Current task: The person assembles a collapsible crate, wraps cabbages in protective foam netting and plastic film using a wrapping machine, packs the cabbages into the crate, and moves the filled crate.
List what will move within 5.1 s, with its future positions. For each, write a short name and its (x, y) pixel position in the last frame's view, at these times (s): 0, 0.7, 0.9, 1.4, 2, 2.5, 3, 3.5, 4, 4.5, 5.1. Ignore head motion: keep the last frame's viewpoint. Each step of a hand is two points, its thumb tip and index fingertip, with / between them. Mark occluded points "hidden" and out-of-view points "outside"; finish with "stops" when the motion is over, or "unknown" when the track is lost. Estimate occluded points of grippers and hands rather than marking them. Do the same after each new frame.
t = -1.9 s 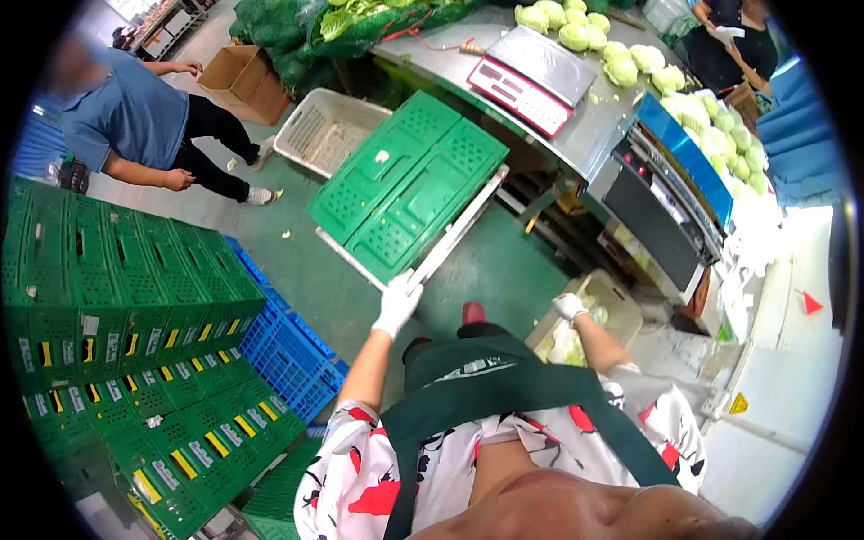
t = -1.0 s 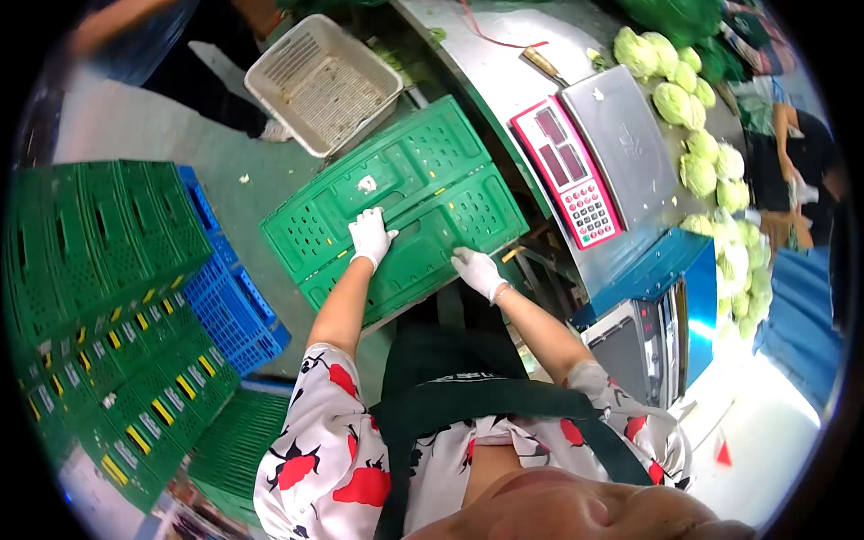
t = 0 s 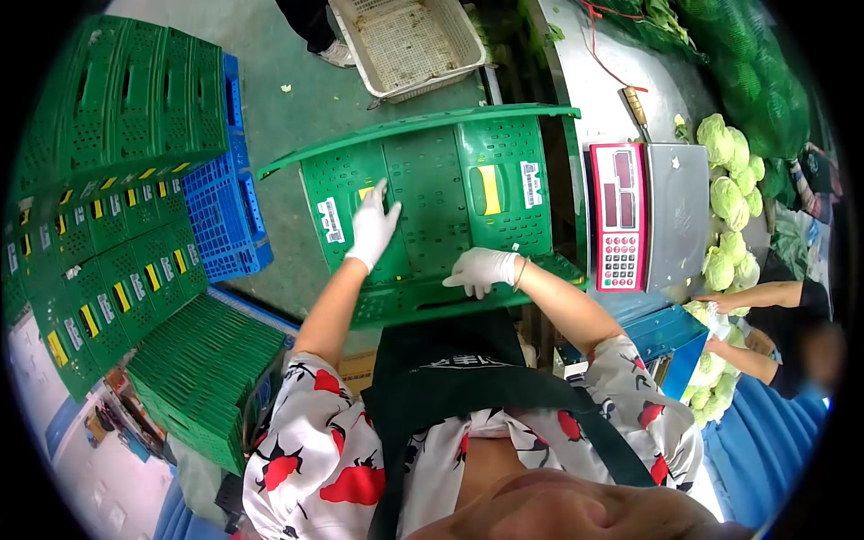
green collapsible crate: (425, 216) (428, 220) (425, 212) (441, 202) (527, 173) stops
cabbage in foam net: hidden hidden hidden hidden (762, 364) (777, 300) (778, 318) (736, 338) (736, 338) (738, 334) (668, 378)
left hand: (398, 206)/(384, 182) (389, 236)/(369, 220) (324, 250)/(308, 238) (358, 246)/(331, 213) (687, 303)/(703, 295) (786, 282)/(784, 263) (776, 308)/(778, 289) (739, 323)/(754, 301) (713, 312)/(721, 309) (730, 332)/(763, 319) (690, 377)/(678, 368)
right hand: (447, 281)/(469, 293) (482, 225)/(498, 220) (536, 222)/(546, 202) (587, 257)/(614, 236) (685, 388)/(689, 380) (767, 301)/(763, 300) (775, 326)/(778, 322) (734, 361)/(740, 362) (709, 374)/(709, 370) (731, 361)/(756, 352) (687, 396)/(678, 379)

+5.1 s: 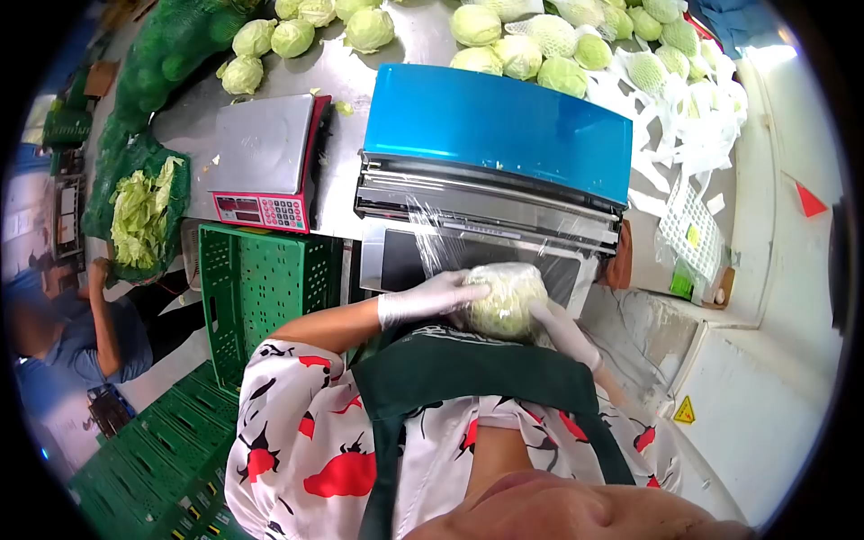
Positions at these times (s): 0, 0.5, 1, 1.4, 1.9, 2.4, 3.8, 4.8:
cabbage in foam net: (502, 300) (487, 282) (466, 320) (451, 345) (295, 275) (267, 334) stops
cabbage in foam net: (551, 36) (551, 36) (551, 36) (551, 36) (551, 36) (544, 41) (517, 135) (521, 119)
left hand: (487, 289)/(492, 280) (439, 292)/(448, 277) (451, 324)/(448, 321) (468, 256)/(481, 238) (263, 262)/(281, 250) (233, 233)/(233, 226) (400, 188)/(369, 149) (510, 155)/(504, 85)
right hand: (528, 305)/(518, 284) (542, 318)/(540, 313) (475, 315)/(468, 314) (439, 304)/(425, 301) (545, 207)/(541, 195) (547, 35)/(563, 43) (584, 208)/(623, 202) (539, 153)/(555, 103)

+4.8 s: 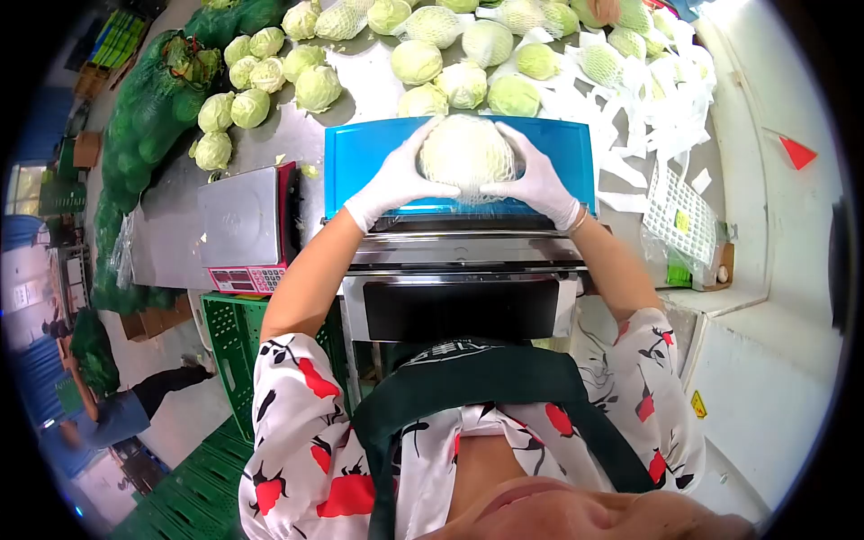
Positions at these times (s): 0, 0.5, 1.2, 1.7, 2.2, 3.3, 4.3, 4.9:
cabbage in foam net: (467, 155) (464, 325) (472, 336) (468, 354) (407, 385) hidden (277, 395) (277, 395)
cabbage in foam net: (487, 42) (487, 42) (487, 42) (487, 42) (487, 42) (480, 33) (227, 223) (240, 202)
left hand: (457, 200)/(441, 126) (444, 308)/(455, 324) (400, 345)/(417, 334) (443, 352)/(447, 343) (384, 350)/(431, 349) (232, 334)/(232, 329) (217, 261)/(223, 264) (230, 205)/(234, 198)
right hand: (486, 191)/(498, 130) (491, 310)/(479, 329) (540, 330)/(535, 350) (524, 363)/(517, 367) (463, 313)/(461, 294) (490, 19)/(475, 22) (215, 204)/(228, 168) (234, 183)/(242, 178)

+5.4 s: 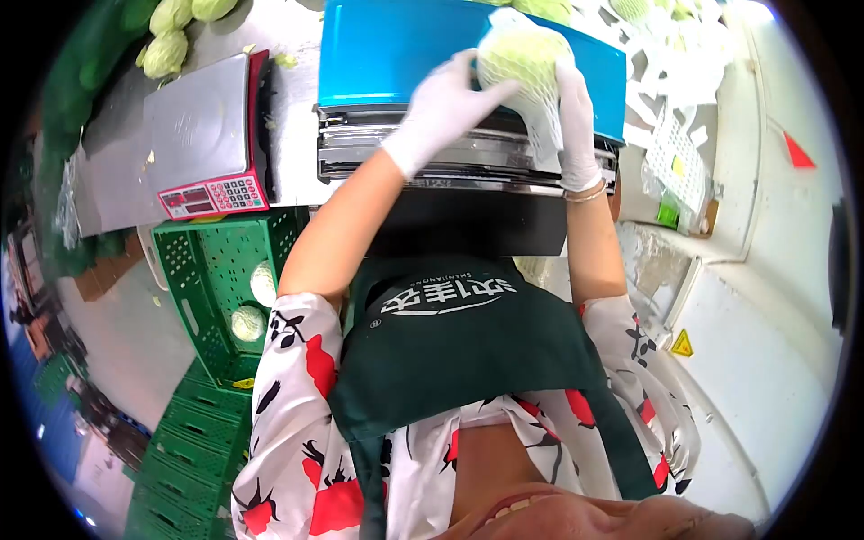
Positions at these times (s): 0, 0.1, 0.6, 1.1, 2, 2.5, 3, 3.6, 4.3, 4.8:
cabbage in foam net: (524, 63) (522, 64) (522, 64) (519, 63) (476, 240) (466, 263) (463, 284) (230, 274) (226, 269) (224, 266)
cabbage in foam net: hidden hidden hidden hidden hidden hidden hidden outside outside (218, 93)
left hand: (508, 87)/(465, 54) (464, 94)/(410, 50) (408, 165)/(413, 141) (509, 105)/(495, 3) (445, 253)/(450, 242) (421, 267)/(426, 269) (477, 214)/(485, 167) (201, 276)/(215, 253) (196, 117)/(190, 98) (201, 106)/(201, 94)
right hand: (565, 72)/(559, 61) (592, 96)/(598, 85) (595, 180)/(590, 173) (547, 106)/(567, 25) (523, 257)/(508, 252) (509, 268)/(507, 281) (461, 250)/(446, 240) outside outside (208, 102)/(221, 51)

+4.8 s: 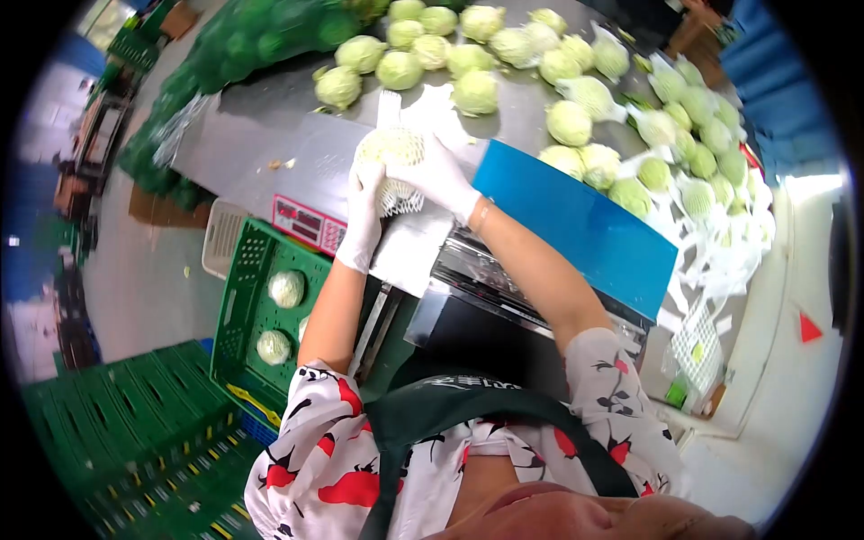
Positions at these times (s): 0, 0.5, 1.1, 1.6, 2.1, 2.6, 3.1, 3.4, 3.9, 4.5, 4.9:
cabbage in foam net: (391, 162) (358, 173) (535, 197) (599, 262) (599, 262) (595, 247) (524, 370) (521, 366) (496, 395) (470, 396) (302, 301)
left hand: (381, 165)/(378, 153) (286, 217)/(279, 213) (525, 226)/(492, 181) (494, 272)/(486, 228) (506, 358)/(522, 330) (585, 277)/(584, 218) (516, 357)/(511, 361) (475, 373)/(490, 349) (469, 391)/(467, 387) (468, 364)/(494, 353) (283, 298)/(303, 286)
right hand: (390, 167)/(410, 131) (374, 137)/(400, 127) (548, 188)/(552, 185) (635, 320)/(655, 319) (642, 387)/(635, 380) (599, 278)/(615, 234) (559, 363)/(533, 357) (549, 403)/(553, 391) (504, 400)/(502, 398) (551, 337)/(553, 323) (634, 143)/(631, 155)

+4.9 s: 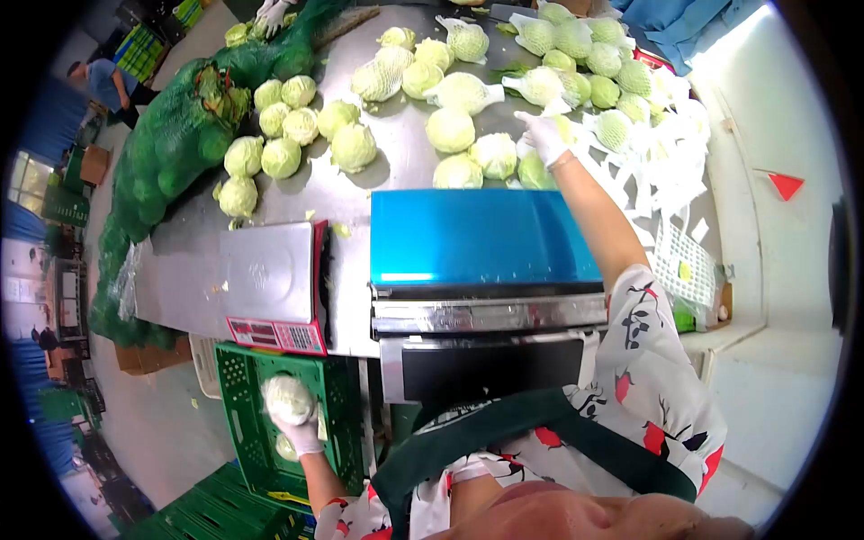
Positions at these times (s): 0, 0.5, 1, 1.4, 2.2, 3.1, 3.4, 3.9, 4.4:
cabbage in foam net: (288, 398) (300, 391) (311, 385) stops
cabbage in foam net: (462, 93) (457, 88) (497, 178) (531, 255) (529, 244) (494, 393) (495, 386) (496, 413) (419, 425)
left hand: (269, 403)/(281, 385) (257, 414)/(266, 415) (439, 231)/(414, 185) (468, 283)/(449, 233) (493, 289)/(497, 197) (471, 393)/(482, 397) (432, 398)/(439, 384) (469, 417)/(473, 403) (387, 402)/(419, 389)
right hand: (514, 113)/(518, 125) (450, 78)/(467, 87) (518, 184)/(487, 151) (580, 272)/(607, 231) (549, 277)/(564, 205) (523, 391)/(508, 400) (559, 394)/(551, 400) (489, 411)/(481, 413) (511, 352)/(508, 334)

